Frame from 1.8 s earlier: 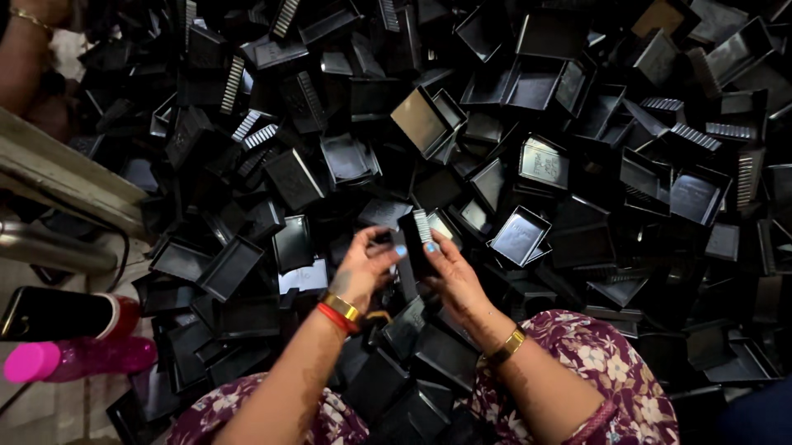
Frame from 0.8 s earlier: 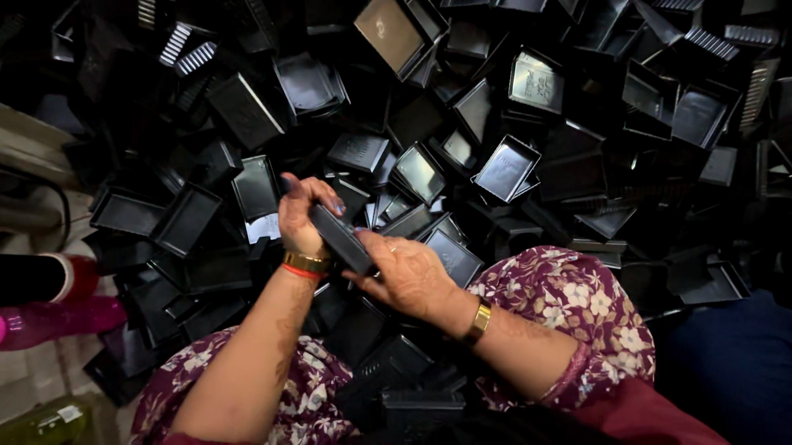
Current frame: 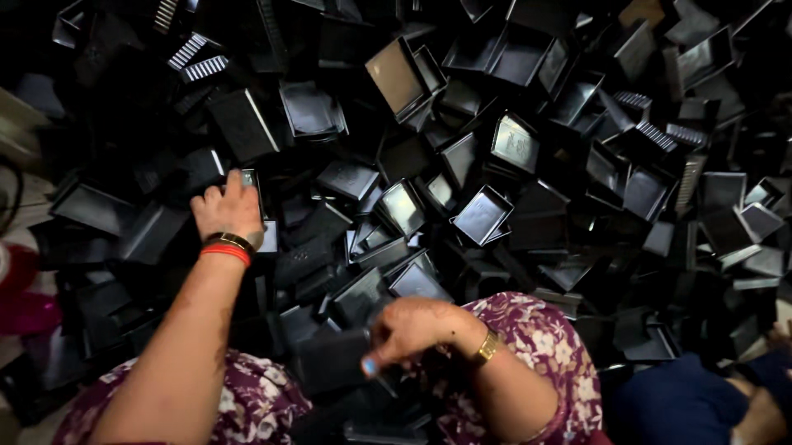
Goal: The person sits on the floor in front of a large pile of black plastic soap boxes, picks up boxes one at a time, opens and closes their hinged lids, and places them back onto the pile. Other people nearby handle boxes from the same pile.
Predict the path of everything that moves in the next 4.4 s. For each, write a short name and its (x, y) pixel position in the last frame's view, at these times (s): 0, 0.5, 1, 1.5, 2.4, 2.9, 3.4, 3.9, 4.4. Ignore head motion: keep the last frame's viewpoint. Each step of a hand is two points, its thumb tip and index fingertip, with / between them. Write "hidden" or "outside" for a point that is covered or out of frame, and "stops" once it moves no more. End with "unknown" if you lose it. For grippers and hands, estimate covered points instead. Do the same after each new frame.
black plastic soap box: (332, 358) (304, 317) stops
black plastic soap box: hidden hidden hidden hidden (324, 194) (363, 230) (363, 229) (363, 234) (374, 214)
left hand: (261, 211)/(248, 191) (273, 201)/(263, 195) (287, 217)/(274, 208) (356, 236)/(362, 233) (338, 221)/(306, 163) (356, 257)/(351, 198) (355, 258)/(349, 184) (360, 259)/(358, 196) (353, 223)/(353, 204)
right hand: (366, 368)/(400, 358) (377, 252)/(383, 236) (356, 273)/(359, 247) (347, 264)/(367, 201) (378, 234)/(405, 185) (375, 263)/(380, 208) (392, 261)/(382, 225) (381, 264)/(375, 227) (398, 235)/(403, 206)

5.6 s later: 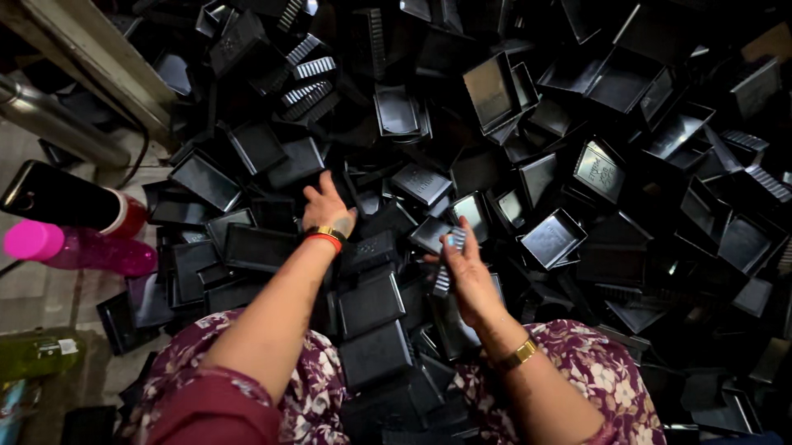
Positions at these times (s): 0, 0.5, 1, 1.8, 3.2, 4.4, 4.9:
black plastic soap box: (448, 260) (442, 244) (467, 238) (429, 237) (452, 357) (452, 357) hidden
black plastic soap box: hidden hidden hidden hidden (332, 142) (438, 235) (434, 355)
left hand: (353, 210)/(322, 170) (354, 213)/(341, 177) (457, 290)/(456, 231) (428, 247)/(408, 208) (332, 160)/(321, 144) (411, 217)/(412, 197) (360, 189)/(344, 164)
right hand: (449, 244)/(461, 221) (426, 262)/(455, 221) (469, 251)/(486, 220) (436, 253)/(444, 214) (439, 253)/(444, 227) (432, 263)/(441, 231) (454, 322)/(433, 303)

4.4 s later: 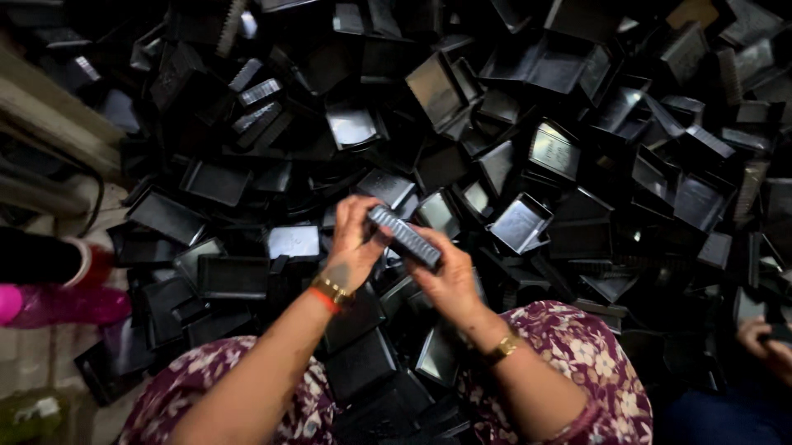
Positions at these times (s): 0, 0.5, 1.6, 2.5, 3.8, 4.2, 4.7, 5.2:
black plastic soap box: (403, 235) (415, 354) (439, 366) stops
black plastic soap box: hidden hidden (391, 276) (401, 238) (412, 304) (412, 304) hidden hidden
black plastic soap box: hidden hidden hidden hidden (440, 234) (450, 228) (401, 251) (425, 230)
left hand: (378, 221)/(377, 201) (327, 200)/(307, 178) (285, 191)/(293, 171) (393, 227)/(372, 208) (391, 225)/(393, 219) (391, 211)/(403, 175) (395, 274)/(382, 204) (436, 242)/(422, 195)
right hand: (407, 263)/(412, 230) (435, 319)/(412, 303) (410, 261)/(385, 255) (398, 280)/(411, 221) (416, 247)/(433, 218) (457, 225)/(445, 208) (417, 270)/(408, 237) (460, 243)/(454, 213)

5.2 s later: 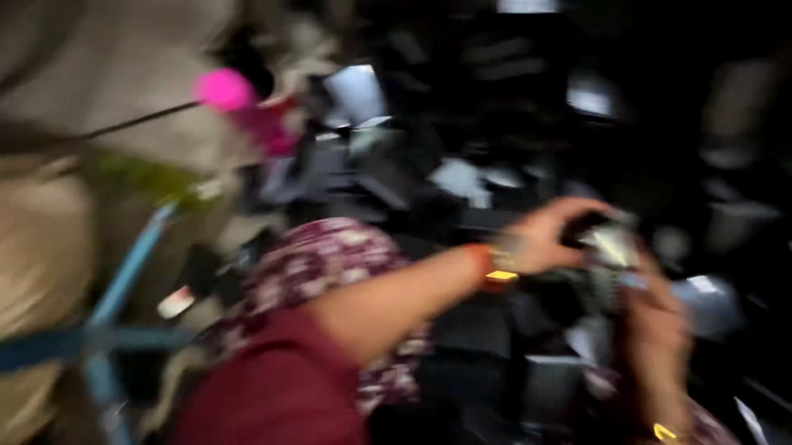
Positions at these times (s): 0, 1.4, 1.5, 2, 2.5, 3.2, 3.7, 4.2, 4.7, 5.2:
black plastic soap box: (606, 247) (672, 269) (653, 267) (604, 264) (602, 257) (604, 332) (568, 404) stops
black plastic soap box: hidden hidden hidden hidden hidden hidden hidden (613, 243) (609, 253) (564, 256)
left hand: (599, 263)/(617, 208) (626, 277)/(639, 195) (610, 287)/(633, 204) (591, 280)/(608, 222) (577, 273)/(571, 238) (569, 355)/(588, 310) (497, 281)/(532, 280) (465, 162)/(471, 151) (446, 158)/(444, 149) (546, 212)/(552, 192)
right hand: (620, 278)/(632, 245) (707, 288)/(702, 254) (686, 293)/(677, 258) (623, 301)/(624, 252) (627, 284)/(641, 249) (730, 316)/(632, 311) (628, 282)/(650, 286) (633, 259)/(651, 250) (601, 269)/(629, 233) (632, 251)/(604, 223)

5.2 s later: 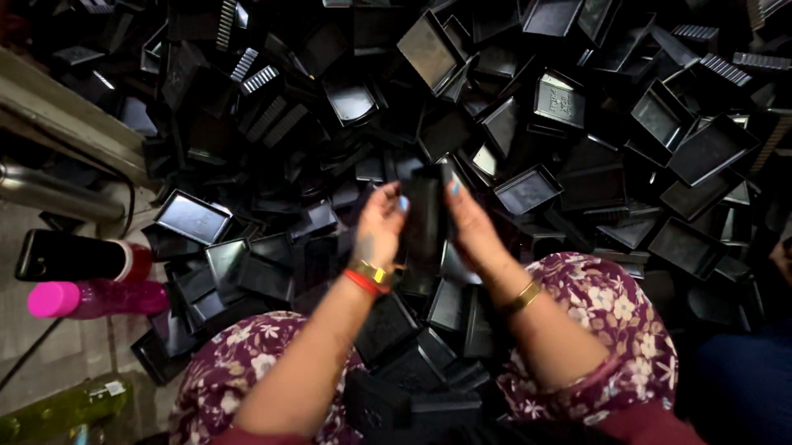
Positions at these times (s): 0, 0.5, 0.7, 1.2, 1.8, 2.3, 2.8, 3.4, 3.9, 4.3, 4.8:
black plastic soap box: (424, 220) (431, 198) (418, 213) (395, 202) (470, 399) (463, 339) (463, 339) (463, 339) (463, 339) (463, 339) hidden
black plastic soap box: hidden hidden hidden hidden hidden hidden (419, 213) (468, 187) (447, 198) (424, 209) (402, 350)
black plastic soap box: hidden hidden hidden hidden hidden hidden hidden (393, 318) (457, 358) stops
left hand: (401, 197)/(396, 180) (425, 233)/(403, 180) (417, 228)/(390, 182) (387, 206)/(376, 191) (459, 295)/(479, 292) (322, 219)/(323, 211) (372, 190)/(372, 187) (381, 291)/(396, 269) (378, 197)/(367, 175) (355, 207)/(353, 189) (299, 145)/(273, 113)
right hand: (454, 185)/(434, 178) (454, 204)/(438, 184) (434, 212)/(422, 189) (411, 247)/(415, 202) (480, 171)/(464, 174) (415, 291)/(396, 266) (446, 201)/(414, 198) (494, 171)/(461, 173) (470, 186)/(449, 182) (442, 204)/(425, 195) (419, 366)/(377, 356)

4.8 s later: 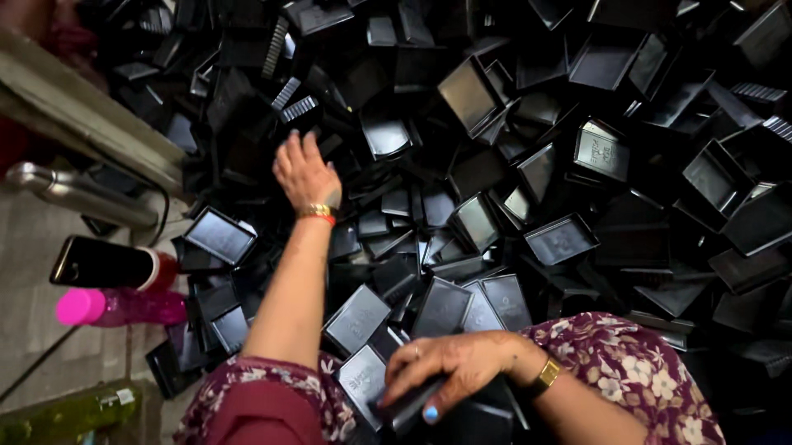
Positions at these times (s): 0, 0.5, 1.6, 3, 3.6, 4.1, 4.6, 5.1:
black plastic soap box: (415, 402) (368, 372) hidden hidden hidden hidden hidden hidden
black plastic soap box: hidden hidden (414, 250) (449, 439) stops
black plastic soap box: hidden hidden hidden hidden (487, 242) (450, 242) (443, 243) (444, 246)
left hand: (330, 168)/(308, 136) (311, 214)/(303, 202) (417, 279)/(391, 211) (329, 209)/(328, 206) (398, 249)/(391, 236) (449, 269)/(425, 217) (445, 266)/(422, 220) (442, 266)/(424, 221)
right hand: (431, 422)/(388, 404) (417, 348)/(386, 323) (442, 279)/(427, 243) (426, 299)/(414, 264) (533, 222)/(476, 226) (473, 256)/(446, 237) (460, 263)/(455, 225) (464, 255)/(454, 222)

